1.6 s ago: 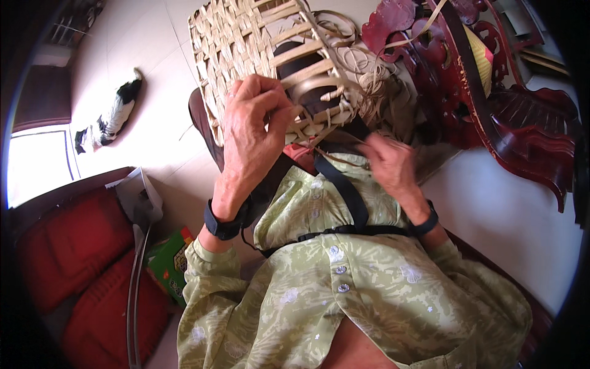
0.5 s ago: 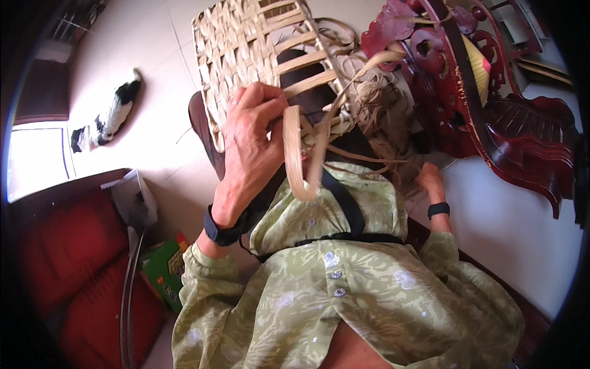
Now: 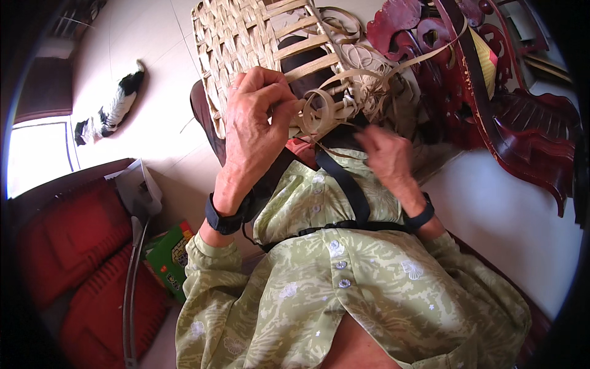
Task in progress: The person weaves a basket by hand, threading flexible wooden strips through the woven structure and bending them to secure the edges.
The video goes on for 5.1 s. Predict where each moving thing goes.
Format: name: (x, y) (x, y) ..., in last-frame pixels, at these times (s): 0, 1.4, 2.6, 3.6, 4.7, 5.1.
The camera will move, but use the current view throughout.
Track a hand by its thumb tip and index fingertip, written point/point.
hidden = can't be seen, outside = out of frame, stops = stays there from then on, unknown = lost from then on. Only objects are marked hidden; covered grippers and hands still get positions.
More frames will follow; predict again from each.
partly woven tan basket: (270, 63) (270, 63) (276, 70) (289, 77) (292, 66) (293, 67)
long flat tan weaving strip: (336, 85) (360, 123) (390, 114) (323, 146) (331, 135) (333, 143)
left hand: (293, 109)/(290, 105) (298, 110)/(294, 107) (301, 107)/(297, 101) (302, 135)/(308, 114) (306, 128)/(316, 115) (309, 134)/(321, 116)
right hand: (365, 136)/(372, 140) (402, 138)/(403, 138) (410, 157)/(414, 155) (322, 158)/(333, 173) (332, 152)/(346, 161) (330, 164)/(351, 161)

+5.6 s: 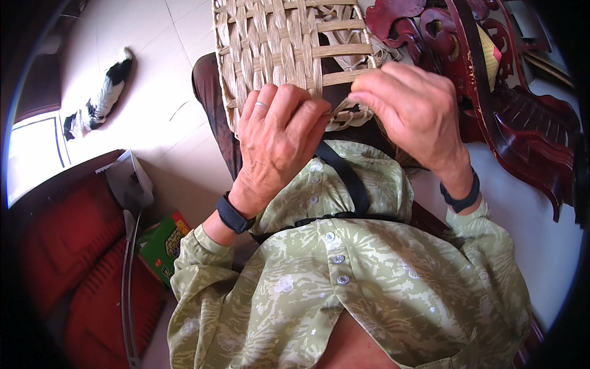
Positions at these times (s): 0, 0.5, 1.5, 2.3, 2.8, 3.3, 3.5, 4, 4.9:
partly woven tan basket: (291, 54) (289, 53) (285, 61) (286, 63) (253, 87) (243, 95) (241, 96) (236, 102) (238, 106)
long flat tan weaving strip: (341, 105) (330, 92) (328, 84) (346, 106) (340, 141) (337, 151) (338, 148) (321, 144) (288, 95)
left hand: (320, 116)/(321, 106) (319, 113)/(321, 102) (319, 127)/(331, 115) (319, 128)/(325, 115) (337, 184)/(346, 155) (332, 186)/(347, 149) (329, 186)/(343, 157) (324, 189)/(344, 151) (321, 181)/(320, 174)
right hand: (358, 95)/(370, 89) (329, 75)/(345, 66) (337, 64)/(352, 56) (348, 92)/(361, 87) (332, 129)/(346, 150) (342, 140)/(359, 135) (344, 161)/(356, 168) (326, 147)/(338, 156) (296, 47)/(293, 60)

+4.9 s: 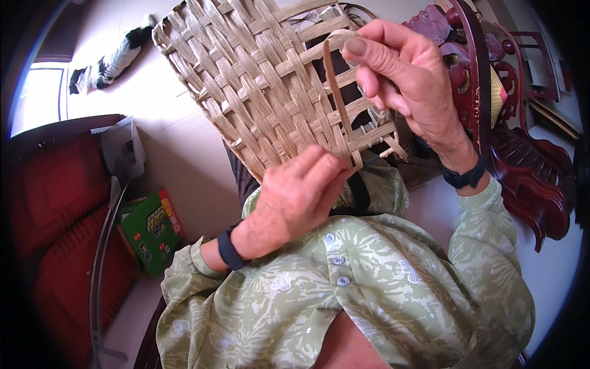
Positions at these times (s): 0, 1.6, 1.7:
long flat tan weaving strip: (332, 81) (374, 98) (375, 96)
left hand: (337, 172)/(339, 163) (309, 77)/(300, 71) (310, 78)/(300, 71)
right hand: (352, 42)/(342, 53) (412, 127)/(410, 109) (414, 127)/(417, 109)

